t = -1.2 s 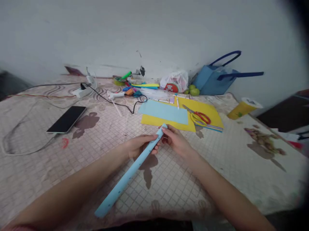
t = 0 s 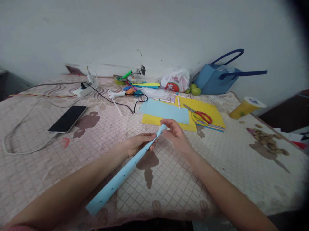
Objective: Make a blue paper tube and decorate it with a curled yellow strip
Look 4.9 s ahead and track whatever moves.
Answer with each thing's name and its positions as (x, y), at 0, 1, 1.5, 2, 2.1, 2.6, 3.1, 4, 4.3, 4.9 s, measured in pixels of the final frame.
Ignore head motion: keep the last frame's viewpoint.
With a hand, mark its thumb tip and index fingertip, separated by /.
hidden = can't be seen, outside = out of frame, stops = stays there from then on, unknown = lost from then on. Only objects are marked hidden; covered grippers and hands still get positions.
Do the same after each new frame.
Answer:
light blue paper tube with dots: (134, 163) (138, 163) (139, 166) (129, 163) (130, 164) (131, 163) (153, 170) (153, 163) stops
scissors with red and yellow handles: (199, 116) (199, 116) (199, 116) (199, 116) (199, 116) (199, 116) (199, 116) (197, 114) (197, 114) (183, 133)
left hand: (157, 137)/(158, 137) (157, 134)/(156, 128) (156, 133)/(156, 129) (155, 133)/(157, 133) (155, 134)/(157, 133) (156, 136)/(159, 135) (159, 137)/(159, 130) (156, 134)/(154, 133) stops
right hand: (164, 131)/(163, 123) (162, 134)/(159, 134) (161, 134)/(159, 133) (161, 134)/(161, 133) (162, 133)/(161, 134) (164, 134)/(161, 134) (163, 134)/(160, 135) (194, 114)/(196, 113) (195, 117)/(202, 119) (177, 139)/(178, 131)

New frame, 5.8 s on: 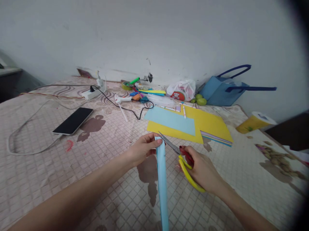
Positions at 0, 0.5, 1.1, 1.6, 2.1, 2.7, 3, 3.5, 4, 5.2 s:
light blue paper tube with dots: (162, 176) (163, 176) (162, 177) (162, 177) (160, 177) (140, 175) (138, 175) (142, 172) (141, 177) (150, 173)
scissors with red and yellow handles: (182, 158) (182, 158) (182, 159) (181, 159) (182, 150) (175, 125) (178, 126) stops
left hand: (165, 141)/(162, 141) (164, 141)/(161, 142) (164, 141)/(161, 141) (165, 142)/(161, 142) (163, 142)/(162, 141) (159, 142)/(160, 140) (159, 142)/(161, 140) (165, 146)/(164, 143) (170, 153)/(167, 146) (166, 147)/(168, 150)
right hand: (178, 163)/(181, 152) (177, 164)/(180, 153) (178, 164)/(181, 156) (177, 164)/(182, 158) (178, 154)/(182, 152) (176, 127)/(178, 122) (171, 145)/(166, 136) (177, 135)/(177, 134) (173, 139)/(168, 136) (178, 141)/(181, 126)

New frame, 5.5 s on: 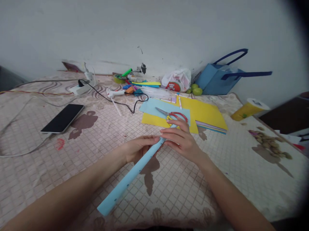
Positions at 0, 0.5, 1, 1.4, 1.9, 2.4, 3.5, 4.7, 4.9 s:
light blue paper tube with dots: (140, 166) (143, 165) (142, 164) (149, 164) (144, 160) (146, 159) (152, 161) (153, 159) (151, 156)
left hand: (160, 141)/(162, 142) (160, 143)/(162, 140) (159, 143)/(160, 139) (160, 142)/(160, 137) (158, 139)/(159, 137) (159, 138)/(158, 135) (161, 141)/(161, 137) (157, 138)/(155, 137) (155, 136)/(152, 135)
right hand: (166, 142)/(160, 138) (166, 140)/(161, 138) (166, 140)/(161, 141) (165, 139)/(163, 139) (165, 138)/(164, 139) (165, 137)/(163, 139) (165, 139)/(164, 139) (172, 121)/(176, 116) (172, 120)/(177, 118)

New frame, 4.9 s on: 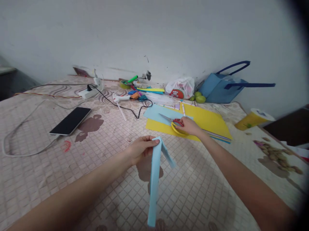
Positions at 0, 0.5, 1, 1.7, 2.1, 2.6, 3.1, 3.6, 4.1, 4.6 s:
light blue paper tube with dots: (156, 163) (154, 166) (150, 168) (150, 168) (149, 168) (148, 168) (148, 166) (157, 166) (144, 164) (140, 163)
scissors with red and yellow handles: (174, 123) (184, 145) (177, 158) (177, 158) (177, 158) (175, 156) (167, 142) (168, 133) (173, 125) (174, 126)
left hand: (160, 142)/(157, 141) (161, 146)/(158, 144) (159, 146)/(155, 146) (159, 146)/(154, 146) (158, 146)/(153, 146) (157, 146)/(153, 145) (155, 144)/(153, 140) (155, 149)/(158, 145) (154, 145)/(155, 142) (154, 144)/(156, 143)
right hand: (176, 127)/(181, 125) (179, 152)/(179, 145) (173, 164)/(177, 153) (173, 164)/(176, 152) (174, 162)/(177, 154) (173, 161)/(179, 157) (164, 154)/(167, 150) (166, 140)/(168, 138) (176, 128)/(177, 123) (161, 145)/(155, 141)

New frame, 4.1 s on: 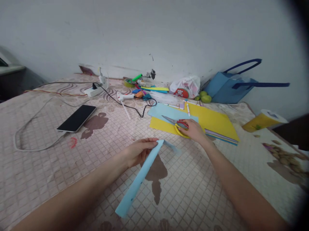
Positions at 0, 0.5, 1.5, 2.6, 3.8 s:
light blue paper tube with dots: (148, 163) (144, 162) (152, 153) (152, 152) (159, 147)
left hand: (158, 145)/(160, 141) (159, 143)/(161, 142) (160, 147)/(160, 149) (159, 147)/(159, 148) (164, 152)/(161, 144)
right hand: (180, 128)/(181, 123) (166, 144)/(160, 140) (167, 144)/(163, 143) (168, 144)/(166, 141) (175, 129)/(172, 127)

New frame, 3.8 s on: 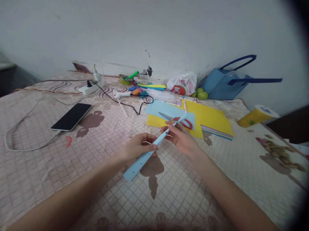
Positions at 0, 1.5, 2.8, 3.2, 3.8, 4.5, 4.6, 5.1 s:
light blue paper tube with dots: (155, 144) (156, 147) (159, 149) (158, 149) (154, 152) (155, 150) (155, 149) (155, 147)
left hand: (159, 148)/(157, 141) (160, 150)/(158, 145) (165, 154)/(162, 153) (159, 145)/(162, 152) (156, 144)/(162, 149) (157, 148)/(160, 146) (157, 148)/(160, 145) (157, 145)/(158, 142)
right hand: (170, 125)/(168, 123) (179, 119)/(175, 120) (176, 121)/(171, 124) (174, 123)/(170, 123) (164, 147)/(157, 142) (163, 145)/(157, 146) (163, 144)/(157, 145) (162, 143)/(157, 141)

